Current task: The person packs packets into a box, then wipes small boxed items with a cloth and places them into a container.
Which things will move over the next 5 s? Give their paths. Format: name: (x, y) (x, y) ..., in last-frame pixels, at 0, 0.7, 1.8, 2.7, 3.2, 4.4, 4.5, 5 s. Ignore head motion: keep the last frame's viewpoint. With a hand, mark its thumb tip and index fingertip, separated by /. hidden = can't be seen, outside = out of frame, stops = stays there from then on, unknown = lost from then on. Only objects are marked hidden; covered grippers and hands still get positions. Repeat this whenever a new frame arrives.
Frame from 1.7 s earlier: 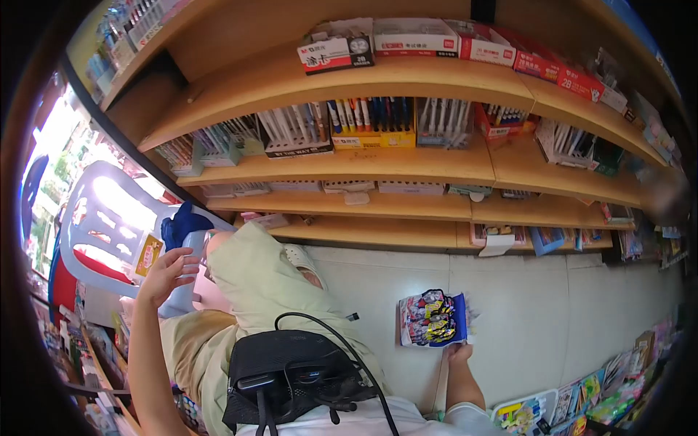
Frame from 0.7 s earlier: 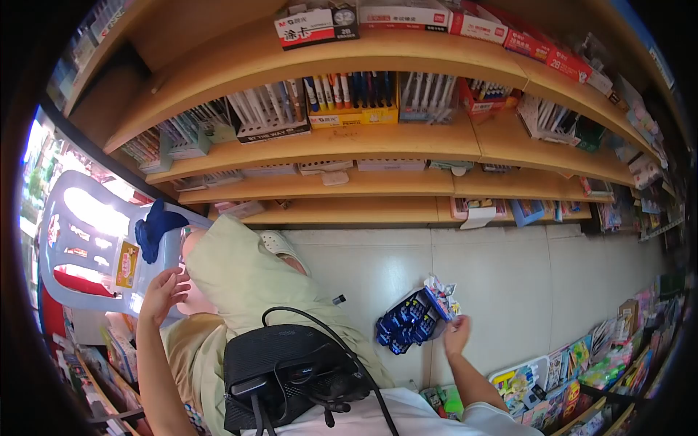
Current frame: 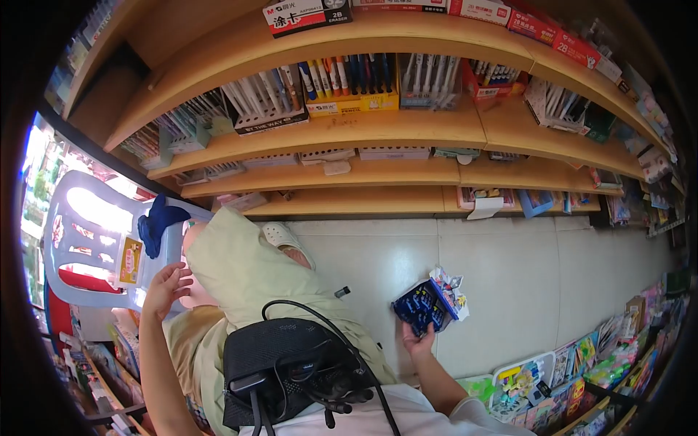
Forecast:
blue cardboard display box: (433, 302) (441, 296) (440, 295) (440, 296) (439, 298) (395, 312) stops
bunch of dark blue packets: (420, 310) (433, 305) (430, 304) (440, 303) (431, 304) (350, 346) (350, 346) hidden
left hand: (178, 269)/(184, 265) (182, 271)/(188, 268) (184, 273)/(190, 268) (187, 273)/(192, 267) (188, 273)/(192, 268) (197, 293)/(202, 292) (209, 300)/(211, 299) (212, 297)/(211, 291)
right hand: (433, 321)/(419, 316) (434, 304)/(432, 288) (424, 310)/(422, 289) (419, 311)/(416, 308) (448, 310)/(454, 302) (370, 56)/(381, 40) (331, 9)/outside (290, 32)/(295, 7)

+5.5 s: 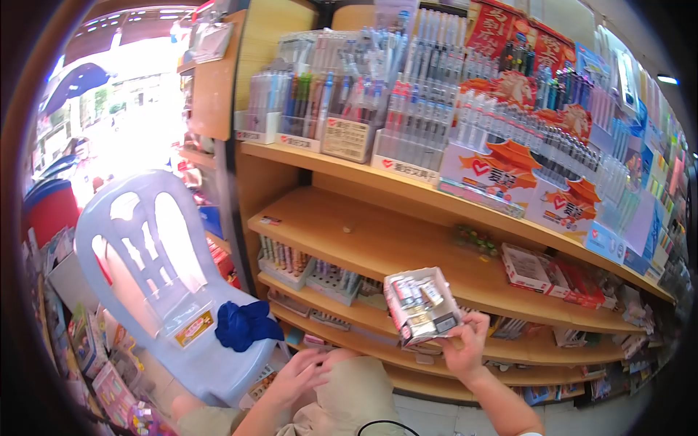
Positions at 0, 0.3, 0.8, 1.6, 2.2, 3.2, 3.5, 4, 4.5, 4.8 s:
red, white and black eraser carton: (422, 306) (313, 348) (227, 367) (212, 366) (207, 357) (207, 357) (207, 357) (207, 357) (212, 364) (212, 364)
blue cloth: (245, 325) (245, 325) (245, 325) (243, 324) (265, 326) (310, 318) (309, 331) (289, 358) (277, 350) (256, 345)
small black boxed eraser: (445, 323) (337, 364) (245, 379) (230, 377) (228, 372) stops
left hand: (313, 363)/(320, 354) (287, 339)/(288, 332) (205, 359)/(207, 355) (201, 368)/(195, 362) (195, 369)/(186, 362) (284, 293)/(283, 294) (282, 305)/(279, 309) (352, 379)/(350, 370) (206, 370)/(192, 351) (206, 369)/(193, 348)
right hand: (436, 337)/(451, 334) (336, 376)/(338, 374) (284, 361)/(284, 350) (275, 328)/(278, 326) (290, 314)/(287, 305) (345, 281)/(346, 279) (337, 292)/(339, 287) (288, 351)/(281, 352) (269, 354)/(264, 351) (248, 346)/(235, 340)

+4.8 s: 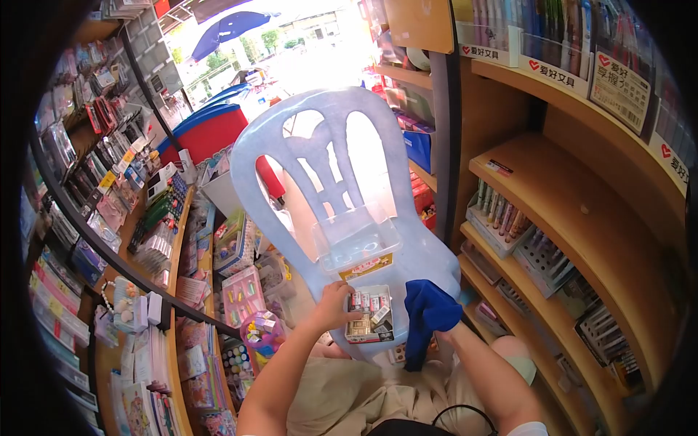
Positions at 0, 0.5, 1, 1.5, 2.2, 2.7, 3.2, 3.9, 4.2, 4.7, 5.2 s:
blue cloth: (430, 313) (427, 314) (428, 333) (461, 331) (453, 329) (452, 332) (455, 335) (458, 331) (451, 331) (442, 326) (461, 320)
small eraser in black and white sleeve: hidden (349, 290) (412, 308) (443, 322) (428, 317) (426, 310) (442, 326) (362, 254) hidden hidden hidden
left hand: (358, 316)/(353, 289) (359, 315)/(349, 291) (410, 329)/(415, 297) (440, 338)/(444, 305) (432, 331)/(431, 299) (431, 326)/(432, 302) (439, 336)/(440, 323) (369, 265)/(365, 254) (385, 313)/(382, 304) (426, 305)/(429, 300) (527, 260)/(531, 246)
right hand: (421, 316)/(409, 303) (420, 321)/(409, 310) (403, 337)/(403, 326) (438, 329)/(445, 319) (426, 338)/(429, 322) (422, 333)/(426, 315) (430, 336)/(441, 323) (436, 339)/(439, 328) (429, 339)/(433, 327) (411, 340)/(413, 313) (439, 314)/(445, 309)

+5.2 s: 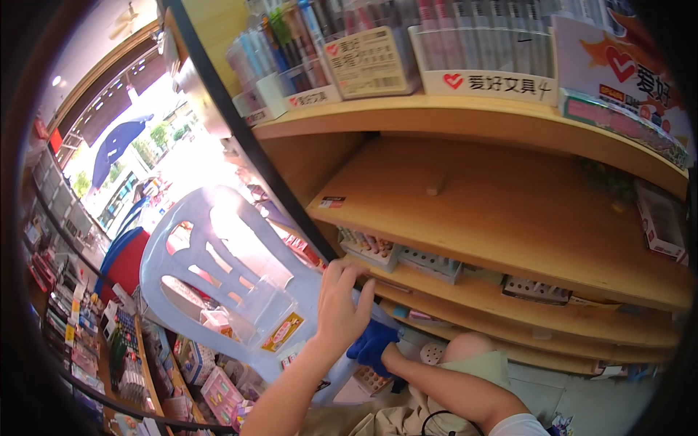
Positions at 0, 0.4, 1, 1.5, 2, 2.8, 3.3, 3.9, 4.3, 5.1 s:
blue cloth: (373, 346) (376, 353) (380, 333) (374, 364) (389, 357) (393, 348) (387, 353) (382, 359) (392, 352) (387, 356)
small beige eraser: (433, 190) (411, 242) (377, 313) (353, 358) (362, 353) (282, 326) hidden hidden hidden hidden
left hand: (369, 282)/(364, 268) (449, 183)/(431, 180) (375, 280)/(374, 269) (358, 366)/(347, 351) (364, 357)/(361, 347) (287, 337)/(283, 332) (308, 367)/(305, 369) (357, 346)/(357, 346) (378, 357)/(366, 340) (370, 365)/(357, 347)
right hand: (353, 348)/(359, 340) (365, 356)/(364, 348) (371, 346)/(366, 338) (358, 380)/(349, 358) (372, 364)/(372, 356) (374, 341)/(373, 346) (370, 337)/(368, 342) (363, 370)/(363, 353) (371, 343)/(369, 340) (367, 367)/(359, 355)

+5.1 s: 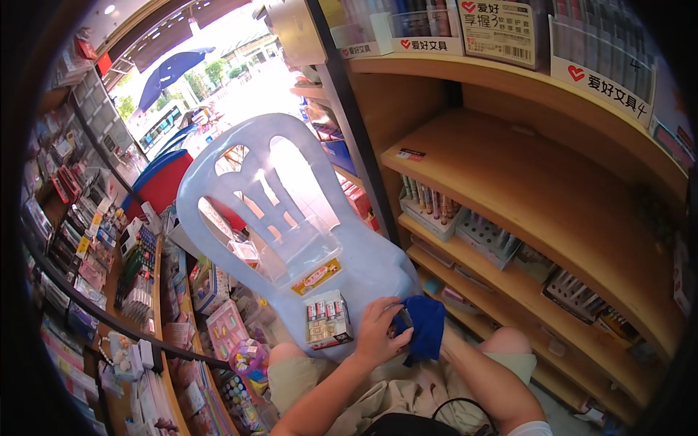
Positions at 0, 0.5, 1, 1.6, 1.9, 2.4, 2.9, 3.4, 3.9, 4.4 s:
blue cloth: (423, 325) (425, 322) (424, 321) (423, 323) (408, 328) (418, 329) (412, 333) (424, 325) (413, 335) (413, 328)
small black boxed eraser: (402, 319) (312, 253) hidden hidden hidden hidden hidden hidden hidden hidden
small eraser in black, red and white sleeve: hidden hidden hidden (316, 299) (370, 311) (401, 325) (394, 312) (402, 322) (347, 276) hidden
left hand: (406, 329)/(400, 307) (319, 264)/(302, 249) (321, 318)/(323, 301) (325, 318)/(315, 297) (372, 324)/(364, 297) (411, 341)/(405, 305) (387, 330)/(389, 299) (403, 340)/(398, 305) (361, 293)/(338, 264) (320, 311)/(325, 299)
right hand: (400, 332)/(396, 317) (409, 305)/(406, 307) (403, 311)/(404, 316) (403, 311)/(401, 313) (387, 336)/(384, 324) (400, 336)/(401, 318) (391, 339)/(392, 337) (411, 336)/(410, 322) (398, 344)/(394, 333) (403, 344)/(395, 330)

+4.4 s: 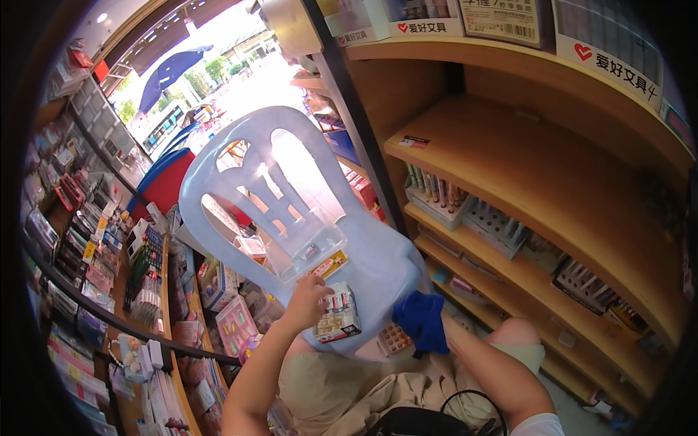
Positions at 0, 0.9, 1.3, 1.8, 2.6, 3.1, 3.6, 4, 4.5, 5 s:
small eraser in black, red and white sleeve: hidden hidden hidden (316, 294) (408, 315) (403, 317) (398, 311) (400, 309) (295, 262) hidden
small tan eraser: hidden hidden hidden hidden hidden hidden hidden hidden (324, 322) (347, 322)
left hand: (327, 305)/(331, 292) (320, 318)/(314, 299) (319, 314)/(313, 291) (317, 302)/(315, 289) (412, 310)/(412, 298) (417, 335)/(416, 299) (412, 331)/(409, 294) (401, 330)/(394, 292) (307, 266)/(285, 245) (337, 313)/(331, 301)
right hand: (411, 337)/(402, 323) (412, 335)/(408, 327) (413, 332)/(409, 323) (409, 333)/(405, 321) (409, 306)/(404, 308) (410, 305)/(405, 305) (408, 311)/(401, 308) (406, 311)/(402, 305) (412, 301)/(413, 302) (410, 303)/(411, 306)

